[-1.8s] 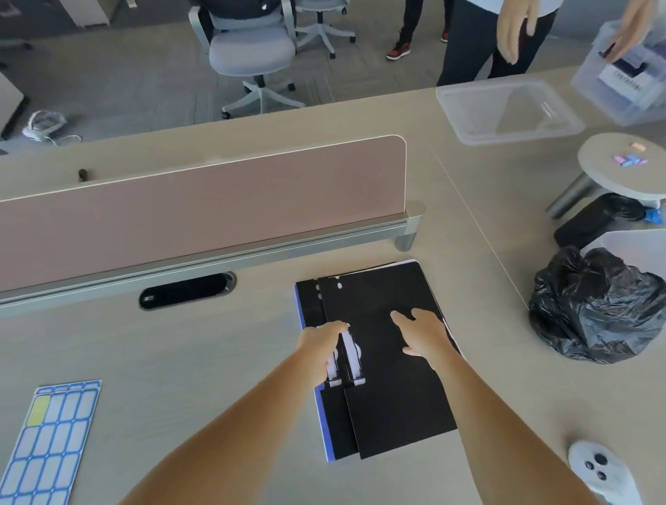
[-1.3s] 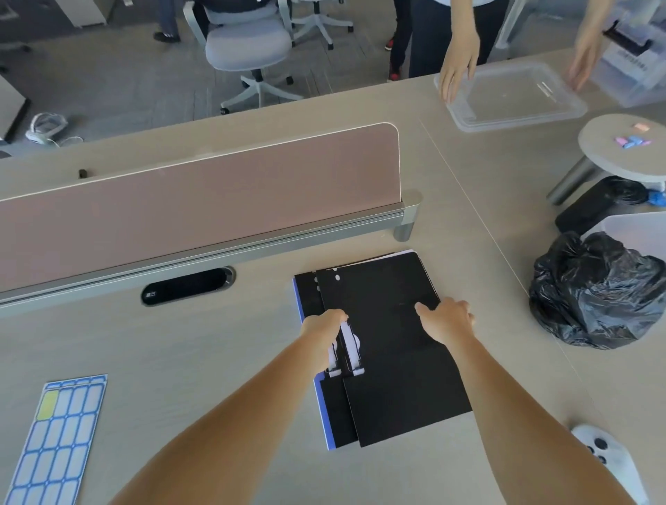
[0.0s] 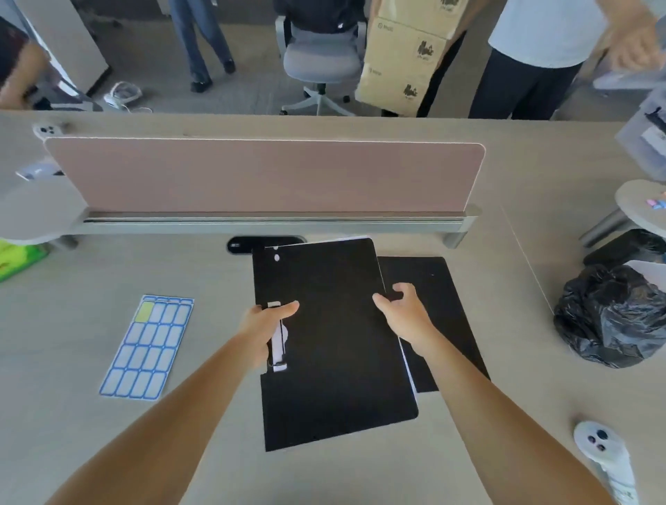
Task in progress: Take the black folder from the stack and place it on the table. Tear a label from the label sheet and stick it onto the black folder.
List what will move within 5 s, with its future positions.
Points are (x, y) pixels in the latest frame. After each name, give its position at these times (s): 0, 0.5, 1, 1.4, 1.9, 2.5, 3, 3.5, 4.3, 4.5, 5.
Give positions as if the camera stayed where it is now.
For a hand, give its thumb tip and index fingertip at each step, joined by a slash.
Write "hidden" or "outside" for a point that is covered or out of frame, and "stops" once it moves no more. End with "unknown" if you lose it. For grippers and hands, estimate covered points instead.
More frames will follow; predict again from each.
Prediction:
black clip folder: (333, 342) (276, 375) (275, 394) stops
blue-bordered label sheet with yellow patch: (149, 347) (149, 347) (149, 347) (149, 347) (161, 347) (147, 336) (152, 336) (160, 337) (160, 336) stops
left hand: (300, 309)/(282, 324) (237, 366)/(219, 350) (199, 341)/(198, 332) (158, 335)/(129, 321) (164, 333)/(131, 326) (130, 292)/(135, 313) (128, 292)/(149, 300) (135, 288)/(155, 309) (139, 289)/(154, 301) (140, 289)/(148, 301) (142, 296)/(146, 299)
right hand: (376, 293)/(386, 291) (315, 349)/(319, 358) (299, 340)/(305, 350) (184, 320)/(190, 315) (163, 311)/(172, 297) (147, 293)/(147, 287) (140, 299)/(142, 290) (140, 302)/(143, 294) (143, 299)/(142, 295) stops

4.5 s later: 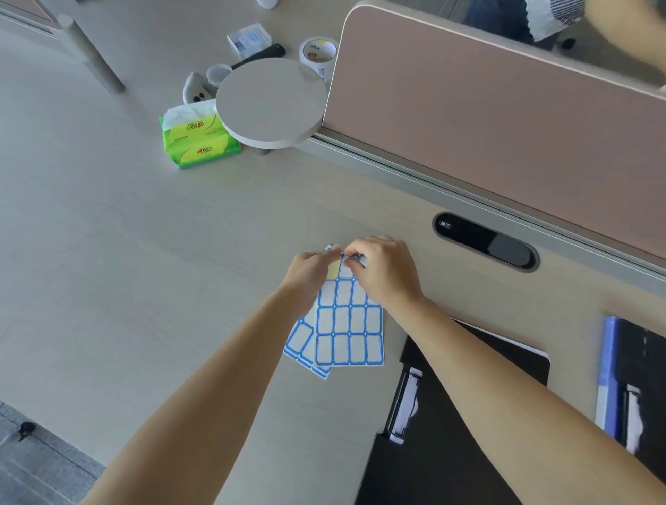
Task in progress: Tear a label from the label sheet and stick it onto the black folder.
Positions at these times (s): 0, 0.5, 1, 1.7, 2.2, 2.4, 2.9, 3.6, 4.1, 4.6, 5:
blue-bordered label sheet with yellow patch: (350, 309) (350, 310) (343, 310) (341, 311) (335, 315) (336, 318) (341, 320) (334, 317) (328, 319) (328, 320) (333, 320)
small white label with blue border: hidden hidden hidden hidden hidden hidden hidden (349, 274) (345, 274) (343, 276) (392, 288)
left hand: (343, 247)/(340, 261) (337, 253)/(335, 254) (340, 253)/(330, 264) (341, 253)/(332, 265) (342, 253)/(323, 265) (344, 255)/(323, 270) (344, 250)/(323, 267) (337, 286)/(337, 256) (334, 284)/(335, 258) (333, 285)/(328, 251) (380, 286)/(377, 292)
right hand: (348, 260)/(349, 257) (346, 259)/(347, 256) (347, 262)/(351, 258) (346, 262)/(349, 257) (346, 263)/(349, 262) (348, 266)/(354, 264) (354, 267)/(356, 261) (352, 268)/(353, 271) (348, 270)/(348, 271) (352, 270)/(352, 271) (403, 287)/(406, 288)

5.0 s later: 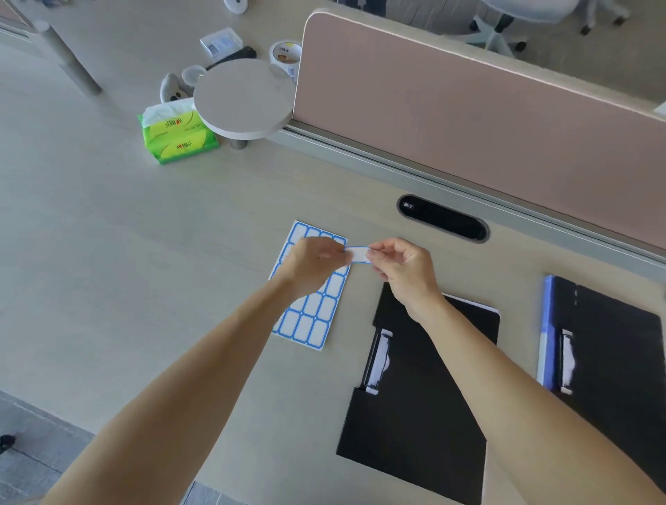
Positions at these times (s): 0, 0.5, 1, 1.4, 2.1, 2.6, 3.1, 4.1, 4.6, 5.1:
small white label with blue border: (359, 254) (424, 304) (422, 304) (421, 304) (422, 304) (421, 304) (419, 303) (418, 303) (420, 301) (422, 296)
left hand: (349, 254)/(347, 260) (414, 303)/(414, 306) (404, 300)/(403, 294) (413, 326)/(403, 299) (408, 325)/(404, 305) (409, 326)/(409, 301) (409, 328)/(410, 301) (415, 340)/(413, 301) (424, 346)/(419, 297) (428, 339)/(423, 290)
right hand: (368, 253)/(370, 252) (439, 305)/(440, 305) (438, 303)/(434, 305) (437, 303)/(433, 305) (438, 302)/(436, 306) (439, 305)/(436, 308) (430, 323)/(424, 304) (429, 326)/(425, 304) (426, 327)/(425, 302) (422, 327)/(431, 293)

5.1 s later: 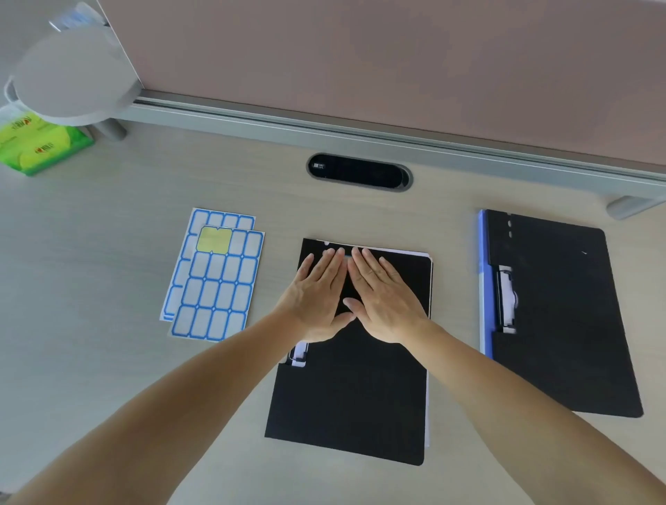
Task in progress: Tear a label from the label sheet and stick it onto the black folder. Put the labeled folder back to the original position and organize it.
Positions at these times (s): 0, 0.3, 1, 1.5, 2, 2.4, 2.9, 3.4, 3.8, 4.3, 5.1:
black clip folder: (357, 348) (357, 348) (357, 348) (352, 354) (291, 383) (362, 447) (631, 445) (608, 387) (567, 350) (532, 317) (552, 303)
black clip folder: (560, 309) (560, 309) (560, 309) (560, 309) (560, 309) (560, 309) (560, 309) (555, 286) (531, 280) (433, 300) (352, 329)
small white label with blue border: (348, 261) (346, 262) (344, 258) (344, 258) (315, 250) (377, 255) (640, 306) (581, 283) (547, 260) (506, 236) (525, 235)
left hand: (356, 307)/(344, 255) (354, 310)/(342, 258) (343, 291)/(330, 245) (311, 286)/(297, 295) (256, 266)/(261, 282) (308, 274)/(309, 295) (491, 321)/(499, 333) (528, 309)/(516, 313) (532, 294)/(519, 303) (392, 263)/(381, 286) (290, 295)/(298, 327)
right hand: (348, 296)/(355, 256) (346, 297)/(354, 257) (343, 281)/(351, 249) (406, 282)/(416, 302) (381, 300)/(394, 316) (489, 352)/(469, 380) outside outside (662, 314)/(638, 342) (619, 275)/(607, 298) (416, 311)/(421, 317)

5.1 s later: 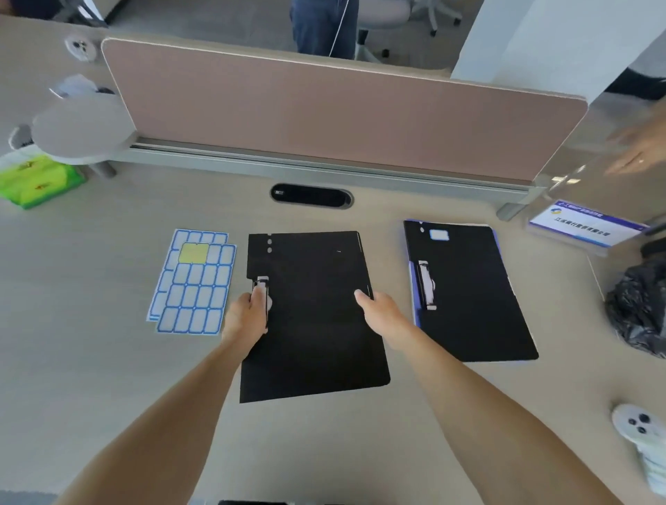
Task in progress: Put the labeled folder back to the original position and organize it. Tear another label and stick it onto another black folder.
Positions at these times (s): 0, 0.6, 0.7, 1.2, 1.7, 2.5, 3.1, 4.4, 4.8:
left hand: (259, 285)/(266, 311) (277, 312)/(262, 309) (276, 308)/(266, 309) (208, 286)/(189, 278) (202, 261)/(181, 255) (200, 247)/(193, 253) (205, 243)/(204, 257) (202, 244)/(206, 237) (206, 260)/(213, 249)
right hand: (357, 291)/(365, 301) (355, 308)/(367, 325) (357, 307)/(369, 326) (265, 277)/(275, 272) (219, 273)/(228, 261) (220, 279)/(226, 262) (215, 255)/(209, 240) (214, 253)/(217, 246) (218, 252)/(219, 254)

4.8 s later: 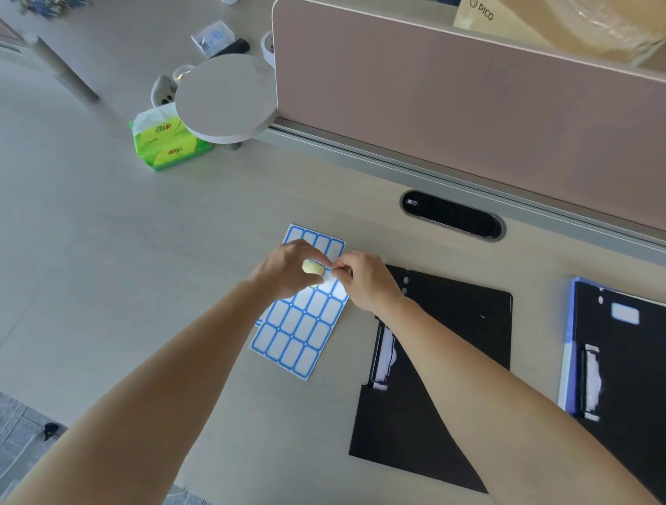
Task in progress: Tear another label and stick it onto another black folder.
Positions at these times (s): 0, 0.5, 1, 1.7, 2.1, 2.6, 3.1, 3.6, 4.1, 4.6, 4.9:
blue-bordered label sheet with yellow patch: (301, 320) (325, 326) (322, 329) (317, 327) (328, 330) (321, 314) (309, 315) stops
small white label with blue border: hidden hidden hidden (334, 284) (336, 286) (346, 279) (381, 276) (458, 315) (470, 359) (516, 346) (513, 338)
left hand: (321, 276)/(330, 265) (335, 280)/(324, 291) (334, 278)/(335, 279) (330, 274)/(329, 278) (329, 272)/(329, 275) (320, 252)/(320, 257) (351, 255)/(353, 249) (441, 315)/(445, 320) (449, 353)/(459, 357) (422, 336)/(397, 305) (419, 329)/(394, 295)
right hand: (335, 270)/(334, 269) (340, 275)/(334, 270) (333, 279)/(333, 273) (333, 278)/(337, 275) (339, 279)/(341, 279) (347, 280)/(348, 286) (392, 277)/(396, 278) (471, 317)/(472, 320) (483, 361)/(485, 363) (524, 353)/(526, 357) (520, 344)/(523, 346)

